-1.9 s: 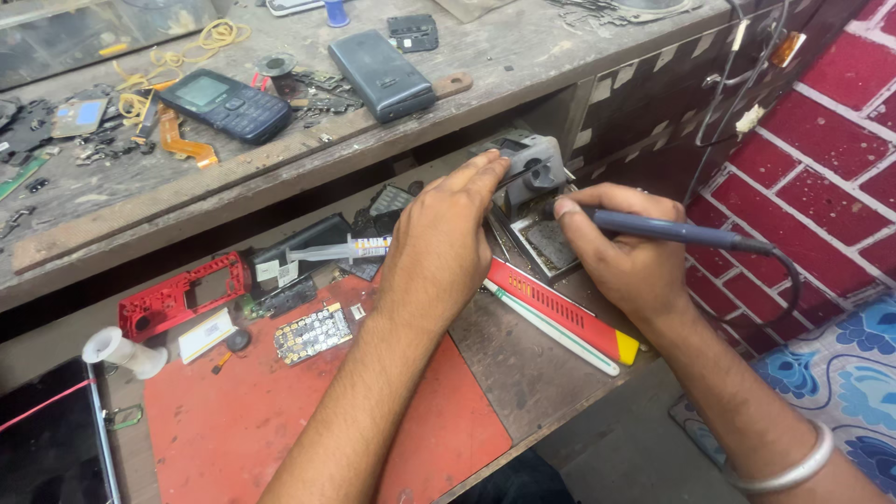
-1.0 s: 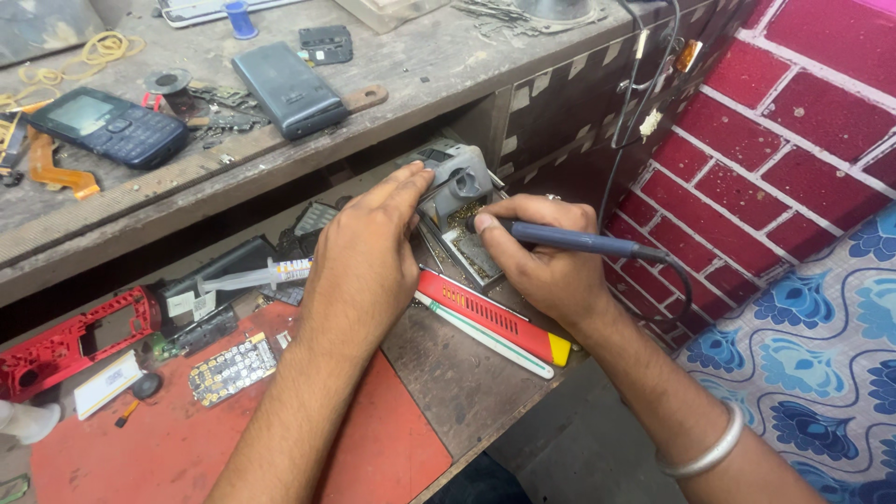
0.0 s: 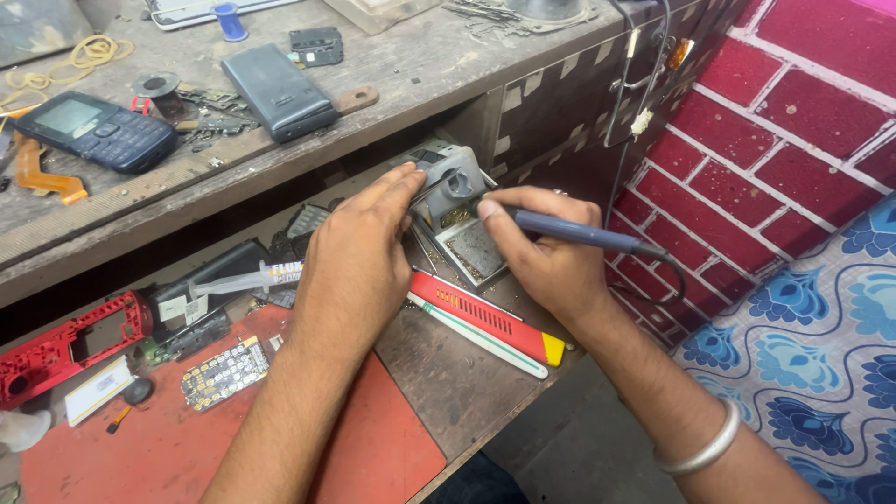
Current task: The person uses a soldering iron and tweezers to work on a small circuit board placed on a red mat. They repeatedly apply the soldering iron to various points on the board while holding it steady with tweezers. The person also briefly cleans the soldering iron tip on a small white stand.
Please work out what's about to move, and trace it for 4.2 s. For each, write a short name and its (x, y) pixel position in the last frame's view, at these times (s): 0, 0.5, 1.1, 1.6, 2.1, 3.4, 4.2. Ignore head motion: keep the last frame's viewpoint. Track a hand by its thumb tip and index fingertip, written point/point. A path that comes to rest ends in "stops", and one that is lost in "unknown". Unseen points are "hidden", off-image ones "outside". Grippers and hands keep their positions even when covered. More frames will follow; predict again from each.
blue soldering iron: (557, 228) (558, 225) (556, 229) (621, 203) (573, 188) (427, 239) (410, 246)
dark metal tweezers: hidden hidden hidden hidden (315, 195) outside (95, 339)
white solder spool: (18, 428) (18, 428) (18, 428) (18, 428) (18, 428) (18, 428) (127, 345)
left hand: (394, 222)/(419, 172) (395, 224)/(420, 172) (391, 225)/(418, 173) (394, 224)/(420, 174) (320, 235)/(328, 186) outside (138, 343)/(114, 296)
right hand: (487, 207)/(488, 198) (484, 210)/(482, 209) (482, 211)/(479, 208) (552, 183)/(543, 193) (540, 159)/(529, 179) (363, 244)/(358, 238) (355, 261)/(346, 243)

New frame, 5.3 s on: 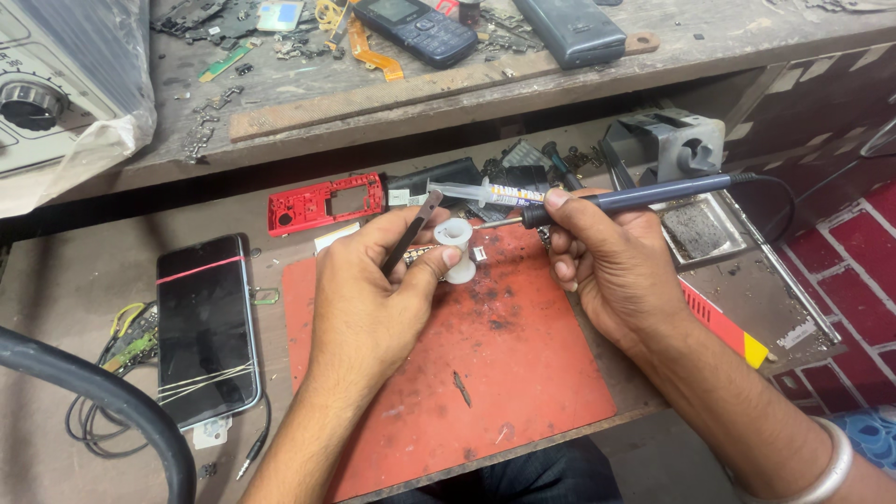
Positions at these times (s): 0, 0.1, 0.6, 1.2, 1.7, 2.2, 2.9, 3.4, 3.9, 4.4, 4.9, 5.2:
blue soldering iron: (616, 202) (616, 201) (616, 201) (619, 206) (616, 207) (613, 209) (602, 224) (595, 225) (576, 228) (570, 237) stops
dark metal tweezers: (409, 235) (409, 235) (408, 233) (295, 196) (274, 206) (274, 224) (376, 199) (353, 177) (355, 210) (355, 224) (349, 227) (348, 229)
white solder spool: (455, 248) (455, 248) (453, 247) (356, 184) (307, 218) (274, 235) stops
left hand: (451, 251)/(445, 217) (450, 250)/(443, 218) (449, 253)/(442, 221) (349, 189)/(327, 135) (305, 227)/(282, 194) (276, 241)/(250, 209) (407, 198)/(420, 157) (360, 215)/(373, 198) (392, 231)/(385, 215) (390, 239)/(389, 229) (386, 240)/(382, 231) (385, 242)/(381, 232)
right hand: (557, 197)/(563, 217) (558, 198)/(564, 218) (557, 199)/(564, 220) (555, 205)/(555, 212) (549, 208)/(548, 212) (548, 210)/(544, 209) (530, 231)/(516, 215) (521, 233)/(509, 216) (491, 243)/(487, 227) (485, 253)/(486, 243) stops

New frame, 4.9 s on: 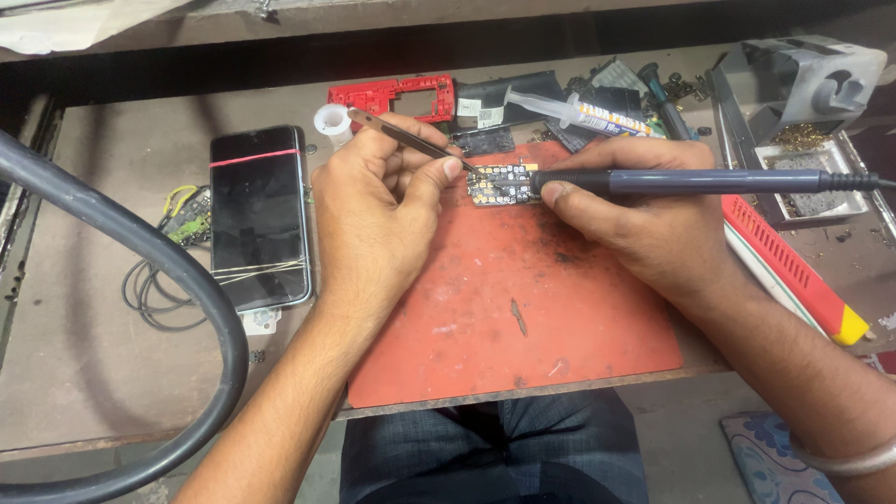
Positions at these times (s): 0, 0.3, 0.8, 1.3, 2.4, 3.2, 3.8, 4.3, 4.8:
right hand: (551, 191)/(556, 180) (551, 194)/(553, 178) (553, 194)/(555, 182) (552, 190)/(554, 177) (551, 180)/(547, 161) stops

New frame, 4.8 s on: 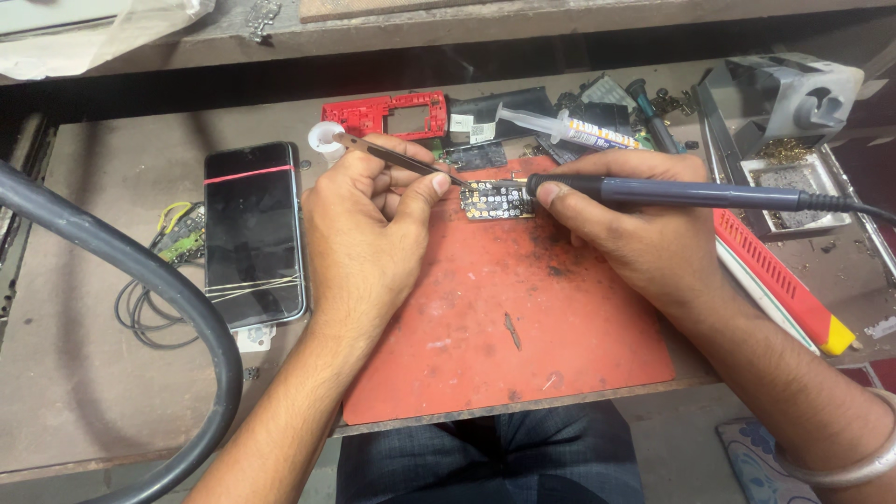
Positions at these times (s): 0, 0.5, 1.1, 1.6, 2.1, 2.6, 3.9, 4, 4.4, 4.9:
blue soldering iron: (648, 192) (637, 194) (638, 194) (634, 195) (635, 196) (625, 196) (639, 193) stops
right hand: (547, 192)/(545, 180) (537, 198)/(535, 184) (537, 196)/(535, 183) (538, 198)/(534, 178) (536, 199)/(532, 181) (530, 202)/(526, 180) (541, 196)/(538, 180) stops

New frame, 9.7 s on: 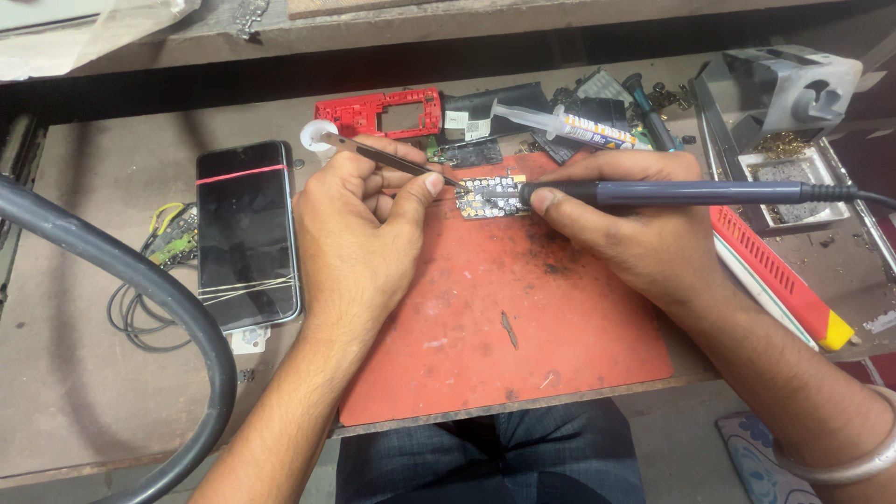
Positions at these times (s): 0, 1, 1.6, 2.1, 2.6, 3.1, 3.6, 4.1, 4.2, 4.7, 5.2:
right hand: (541, 198)/(542, 186) (542, 209)/(546, 194) (542, 213)/(545, 196) (539, 213)/(542, 196) (539, 209)/(542, 192) (541, 211)/(543, 196) (540, 214)/(542, 199) (543, 214)/(545, 199) (543, 213)/(546, 199) (543, 215)/(545, 200) (552, 210)/(554, 199)

